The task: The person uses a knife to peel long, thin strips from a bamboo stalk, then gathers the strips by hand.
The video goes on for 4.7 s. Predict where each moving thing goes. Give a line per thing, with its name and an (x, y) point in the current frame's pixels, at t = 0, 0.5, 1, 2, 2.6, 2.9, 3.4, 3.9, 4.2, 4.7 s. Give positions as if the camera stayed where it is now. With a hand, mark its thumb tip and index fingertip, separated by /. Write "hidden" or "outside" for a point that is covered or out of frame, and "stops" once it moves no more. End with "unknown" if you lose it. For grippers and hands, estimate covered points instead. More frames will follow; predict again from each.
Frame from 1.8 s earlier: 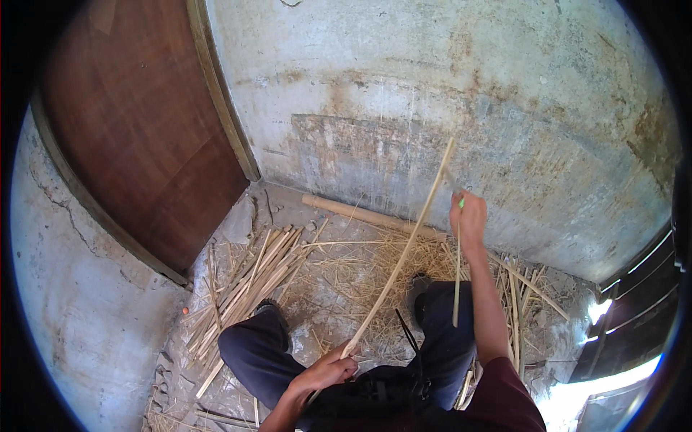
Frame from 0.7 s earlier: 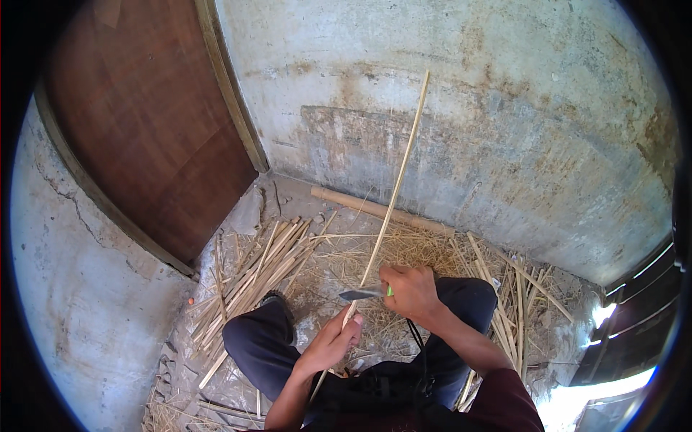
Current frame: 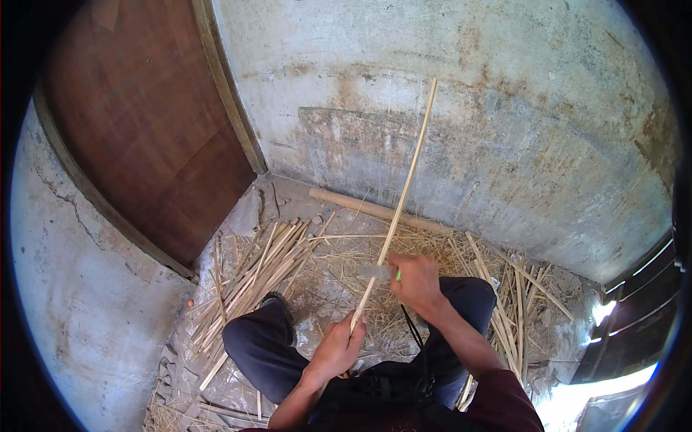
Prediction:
knife with green handle: (387, 273) (380, 284) (425, 210) (460, 191) (400, 255) (391, 277) (385, 296) (369, 309) (368, 315) (371, 306)
long flat bamboo strip: (391, 232) (393, 229) (392, 234) (363, 242) (346, 226) (350, 228) (349, 224) (367, 239) (383, 239) (376, 230)
left hand: (363, 321)/(362, 326) (362, 320)/(358, 331) (358, 334)/(355, 337) (343, 329)/(332, 330) (318, 302)/(331, 330) (323, 300)/(334, 330) (333, 307)/(346, 314) (349, 316)/(348, 315) (356, 325)/(353, 321) (361, 319)/(362, 319)
right hand: (393, 270)/(393, 269) (389, 279)/(387, 277) (427, 208)/(422, 200) (464, 194)/(469, 195) (391, 262)/(397, 241) (381, 284)/(387, 263) (382, 301)/(374, 284) (379, 310)/(376, 302) (376, 313)/(374, 305) (382, 301)/(383, 293)

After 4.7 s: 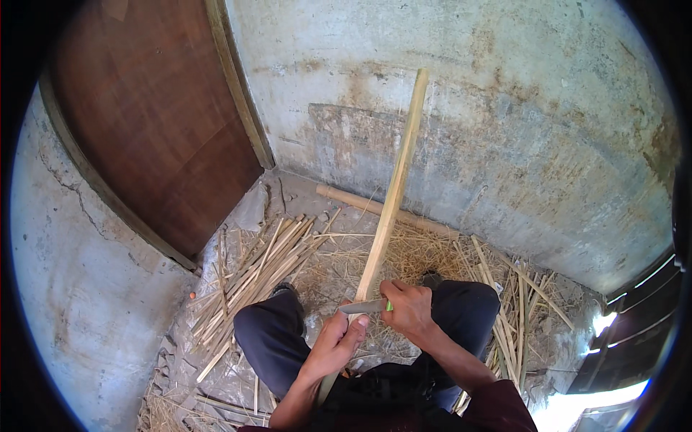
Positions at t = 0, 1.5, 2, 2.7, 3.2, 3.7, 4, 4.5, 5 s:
knife with green handle: (375, 307) (442, 233) (362, 309) (455, 219) (376, 299) (377, 302) (378, 303) (474, 233) (375, 306)
long flat bamboo strip: (384, 231) (377, 251) (371, 232) (391, 245) (412, 230) (413, 231) (414, 231) (428, 249) (410, 227)
left hand: (364, 320)/(365, 320) (351, 339)/(352, 343) (351, 322)/(352, 322) (362, 336)/(355, 334) (354, 320)/(362, 316) (361, 320)/(361, 317) (366, 319)/(367, 313) (363, 338)/(366, 324) (359, 322)/(366, 317)
right hand: (386, 303)/(388, 295) (443, 233)/(444, 236) (375, 303)/(377, 298) (446, 225)/(445, 227) (385, 296)/(385, 291) (386, 302)/(384, 294) (386, 300)/(387, 292) (460, 233)/(459, 237) (383, 303)/(384, 297)

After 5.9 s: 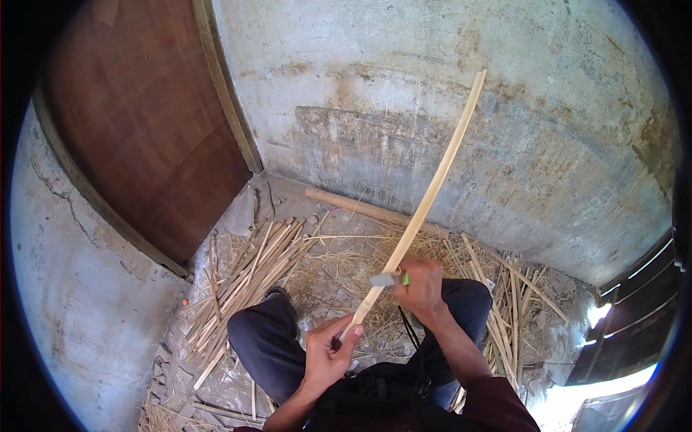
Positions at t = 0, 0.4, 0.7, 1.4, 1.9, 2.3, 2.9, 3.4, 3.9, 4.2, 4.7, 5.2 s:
knife with green handle: (394, 279) (432, 230) (408, 252) (464, 180) (449, 206) (440, 199) (399, 284) (351, 316) (361, 318) (375, 292) (367, 318) (387, 282)
long flat bamboo strip: (412, 230) (408, 244) (402, 242) (399, 262) (345, 268) (317, 253) (347, 235) (368, 235) (382, 239) (391, 243) (396, 234) (395, 240)
left hand: (361, 328)/(357, 316) (355, 336)/(352, 320) (352, 334)/(346, 320) (339, 354)/(335, 340) (313, 344)/(318, 341) (300, 329)/(319, 335) (326, 327)/(332, 344) (342, 329)/(343, 344) (356, 327)/(352, 326) (364, 328)/(359, 330) (362, 328)/(360, 339) (362, 328)/(360, 330)
right hand: (395, 277)/(398, 271) (425, 236)/(423, 232) (413, 248)/(409, 241) (457, 181)/(456, 185) (448, 212)/(453, 205) (441, 206)/(444, 196) (395, 292)/(399, 278) (368, 327)/(366, 318) (374, 311)/(370, 305) (382, 291)/(384, 287) (372, 311)/(374, 304) (393, 278)/(396, 274)

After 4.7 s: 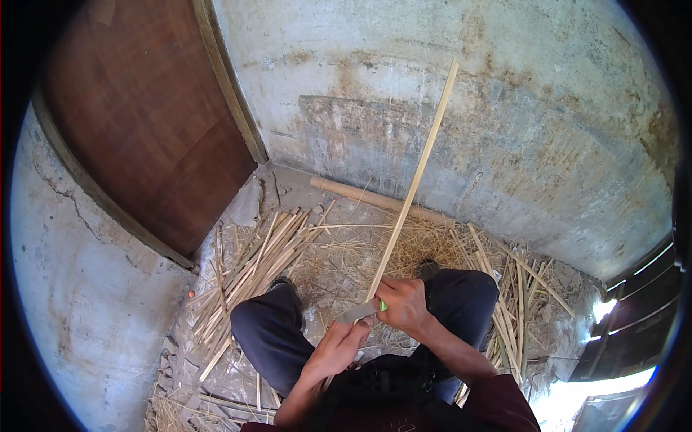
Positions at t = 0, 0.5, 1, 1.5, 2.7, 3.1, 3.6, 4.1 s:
knife with green handle: (370, 309) (391, 273) (366, 297) (404, 242) (372, 272) (404, 235) (401, 243) (441, 190)
long flat bamboo strip: (400, 222) (399, 229) (381, 228) (392, 231) (376, 222) (384, 227) (399, 232) (401, 244)
left hand: (365, 320)/(363, 331) (365, 319)/(363, 322) (358, 314)/(349, 314) (354, 320)/(345, 312) (349, 312)/(339, 304) (351, 319)/(342, 313) (354, 327)/(343, 318) (348, 341)/(336, 334)
right hand: (375, 302)/(377, 295) (397, 268)/(399, 265) (373, 293)/(375, 286) (406, 241)/(404, 236) (377, 270)/(380, 263) (410, 235)/(411, 234) (409, 237)/(411, 235) (443, 190)/(440, 185)

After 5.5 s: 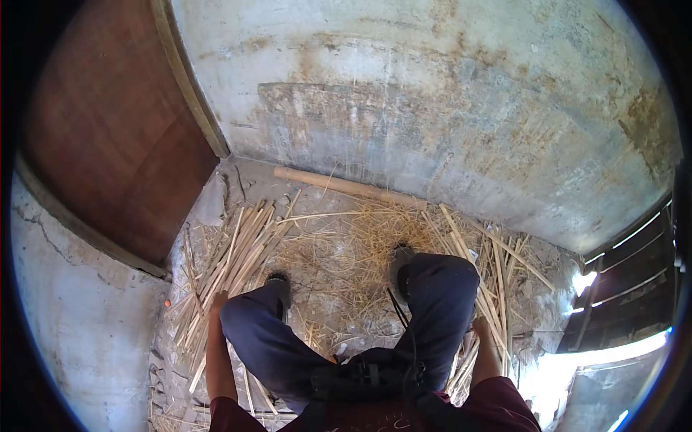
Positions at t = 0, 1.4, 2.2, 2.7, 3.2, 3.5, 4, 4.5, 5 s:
knife with green handle: hidden hidden hidden (493, 344) hidden hidden hidden hidden (514, 275)
wide split bamboo strip: hidden (488, 292) (488, 292) (488, 292) (488, 292) (488, 292) (487, 286) (486, 286) (528, 231)
left hand: (237, 293)/(226, 280) (253, 256)/(245, 261) (259, 252)/(251, 269) (267, 248)/(260, 258) (266, 248)/(260, 258) (256, 254)/(250, 266) (251, 260)/(244, 276) (256, 257)/(248, 272) (366, 227)/(363, 221)
right hand: (471, 327)/(475, 330) (493, 328)/(500, 319) (473, 334)/(474, 334) (491, 341)/(490, 342) (514, 339)/(512, 340) (500, 331)/(501, 331) (484, 314)/(487, 306) (482, 319)/(485, 314) (510, 268)/(509, 264)

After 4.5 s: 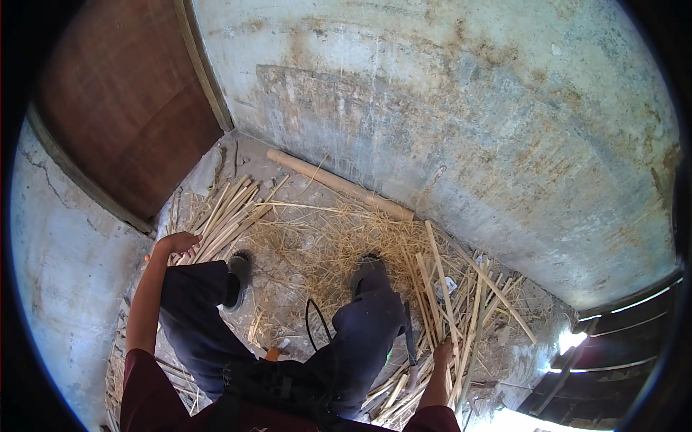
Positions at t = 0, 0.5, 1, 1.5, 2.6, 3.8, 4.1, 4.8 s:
knife with green handle: hidden (472, 311) (396, 207) (313, 146) (275, 176) (346, 246) hidden hidden
wide split bamboo strip: (436, 315) (461, 276) (324, 162) (251, 125) (222, 149) (213, 148) (208, 151) (219, 161)
left hand: (201, 237)/(195, 250) (277, 225)/(282, 217) (286, 195)/(293, 165) (261, 195)/(265, 165) (240, 158)/(243, 153) (233, 158)/(237, 150) (232, 165)/(236, 156) (213, 161)/(220, 148)
right hand: (440, 344)/(446, 339) (468, 302)/(469, 296) (384, 194)/(386, 189) (296, 143)/(296, 144) (264, 143)/(259, 147) (304, 186)/(302, 188) (274, 186)/(270, 180) (479, 248)/(484, 245)

